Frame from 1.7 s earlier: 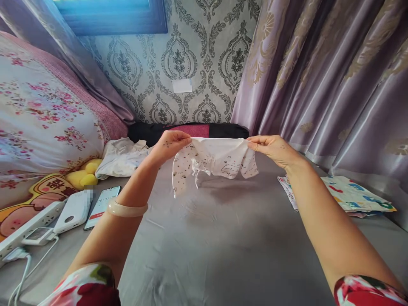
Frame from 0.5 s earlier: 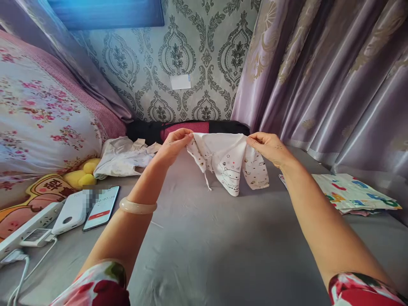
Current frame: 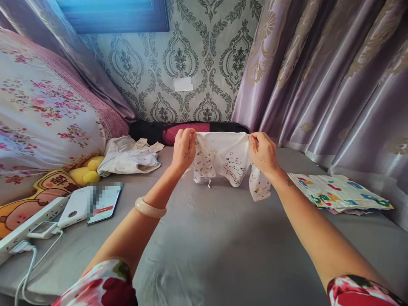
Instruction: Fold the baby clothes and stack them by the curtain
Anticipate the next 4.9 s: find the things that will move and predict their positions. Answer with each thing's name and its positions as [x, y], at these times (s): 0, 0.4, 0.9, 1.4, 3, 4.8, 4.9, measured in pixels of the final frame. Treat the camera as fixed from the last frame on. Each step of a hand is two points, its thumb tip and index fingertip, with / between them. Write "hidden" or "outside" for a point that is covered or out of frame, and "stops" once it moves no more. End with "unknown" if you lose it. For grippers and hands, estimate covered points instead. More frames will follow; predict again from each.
white patterned baby shirt: [223, 158] [223, 173] [219, 228] [217, 215] [216, 197] [214, 194] [214, 195]
left hand: [194, 136]/[197, 136] [182, 157]/[187, 151] [180, 166]/[183, 166] [195, 177]/[198, 179] [204, 168]/[203, 169] [162, 173]/[159, 171] [163, 175]/[160, 170]
right hand: [251, 137]/[248, 140] [260, 156]/[255, 156] [245, 167]/[242, 170] [233, 180]/[233, 184] [226, 169]/[226, 170] unknown

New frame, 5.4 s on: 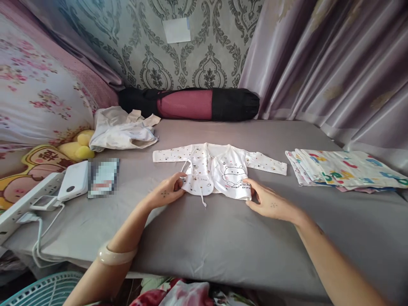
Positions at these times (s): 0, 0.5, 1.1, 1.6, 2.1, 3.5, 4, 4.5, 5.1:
left hand: [184, 191]/[189, 179] [181, 187]/[187, 181] [179, 191]/[187, 184] [207, 181]/[211, 179] [213, 188]/[209, 185] [187, 172]/[188, 167] [187, 173]/[191, 166] [191, 172]/[193, 172] [206, 179]/[202, 166]
right hand: [249, 201]/[242, 182] [247, 196]/[243, 182] [250, 196]/[248, 196] [214, 187]/[214, 185] [224, 175]/[223, 179] [213, 156]/[216, 161] [212, 154]/[212, 155] [211, 150]/[207, 149] [192, 149]/[198, 143]

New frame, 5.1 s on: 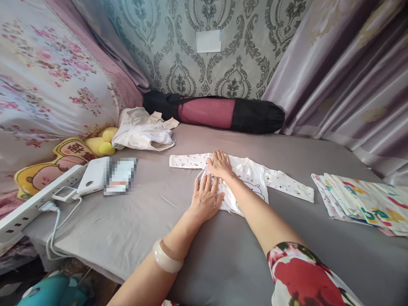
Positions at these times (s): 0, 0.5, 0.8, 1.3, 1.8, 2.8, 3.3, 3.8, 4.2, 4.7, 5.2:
white patterned baby shirt: [228, 182] [233, 185] [232, 184] [231, 184] [233, 184] [236, 187] [236, 187] [236, 187] [236, 185] [234, 186] [227, 184]
left hand: [221, 193]/[218, 178] [223, 193]/[223, 194] [229, 197]/[222, 196] [224, 195]/[222, 197] [220, 197]/[223, 188] [260, 232]/[267, 224] [240, 203]/[240, 191] [237, 205]/[237, 190] [236, 197]/[235, 186] [234, 197]/[230, 182] [231, 193]/[223, 178]
right hand: [209, 158]/[214, 152] [239, 163]/[234, 164] [238, 169]/[234, 167] [237, 166]/[234, 165] [234, 176]/[230, 165] [275, 187]/[264, 187] [246, 196]/[238, 181] [240, 174]/[242, 165] [250, 159]/[246, 159] [251, 159]/[247, 159] [222, 155]/[221, 154]

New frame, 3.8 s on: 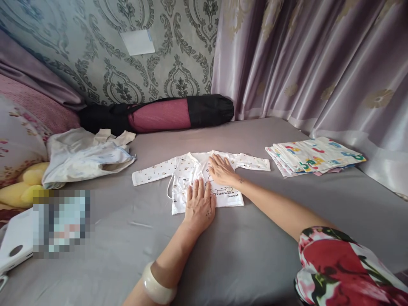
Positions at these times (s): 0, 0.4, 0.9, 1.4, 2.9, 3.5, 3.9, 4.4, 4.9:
left hand: [212, 197]/[209, 183] [209, 190]/[207, 180] [208, 190]/[202, 178] [204, 188]/[194, 176] [176, 199]/[169, 194] [167, 189]/[165, 191] [153, 180]/[155, 178] [194, 171]/[199, 164] [211, 179]/[209, 174]
right hand: [209, 167]/[209, 158] [215, 150]/[212, 150] [216, 149]/[213, 150] [189, 154]/[188, 153] [199, 189]/[198, 174] [196, 194]/[194, 177] [193, 203]/[191, 187] [204, 186]/[201, 173] [215, 177]/[216, 167]

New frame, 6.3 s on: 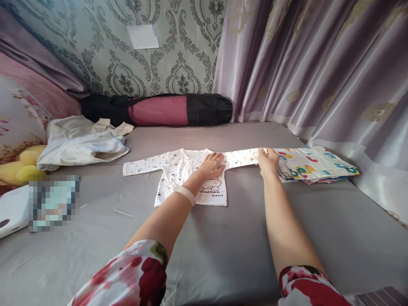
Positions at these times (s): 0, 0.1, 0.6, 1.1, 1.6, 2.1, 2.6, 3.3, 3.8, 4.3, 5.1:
left hand: [224, 165]/[224, 156] [226, 165]/[224, 156] [229, 167]/[225, 155] [219, 161]/[215, 153] [187, 162]/[188, 155] [186, 164]/[190, 151] [184, 165]/[191, 158] [185, 164]/[191, 158] [190, 165]/[194, 160] [189, 163]/[190, 157] [180, 161]/[184, 155]
right hand: [259, 149]/[259, 149] [260, 148]/[259, 149] [247, 138]/[249, 145] [233, 138]/[235, 140] [207, 143]/[206, 143] [198, 150]/[196, 154] [194, 161]/[196, 156] [211, 160]/[219, 153] [206, 159]/[212, 152] [198, 156]/[206, 150] [187, 157]/[192, 150]

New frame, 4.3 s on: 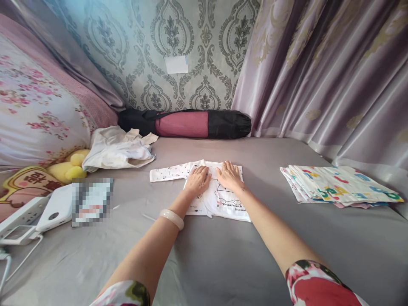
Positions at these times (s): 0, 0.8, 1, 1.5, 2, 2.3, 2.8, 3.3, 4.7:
left hand: [210, 175]/[210, 169] [201, 172]/[204, 167] [200, 172]/[202, 165] [198, 170]/[199, 162] [197, 169]/[199, 163] [204, 170]/[205, 164] [209, 173]/[211, 169] [211, 176]/[212, 171] [211, 200]/[211, 186]
right hand: [218, 168]/[225, 163] [208, 169]/[212, 162] [205, 171]/[208, 163] [200, 168]/[201, 161] [197, 168]/[197, 162] [207, 166]/[209, 160] [212, 170]/[214, 163] [221, 171]/[224, 163] [216, 197]/[215, 183]

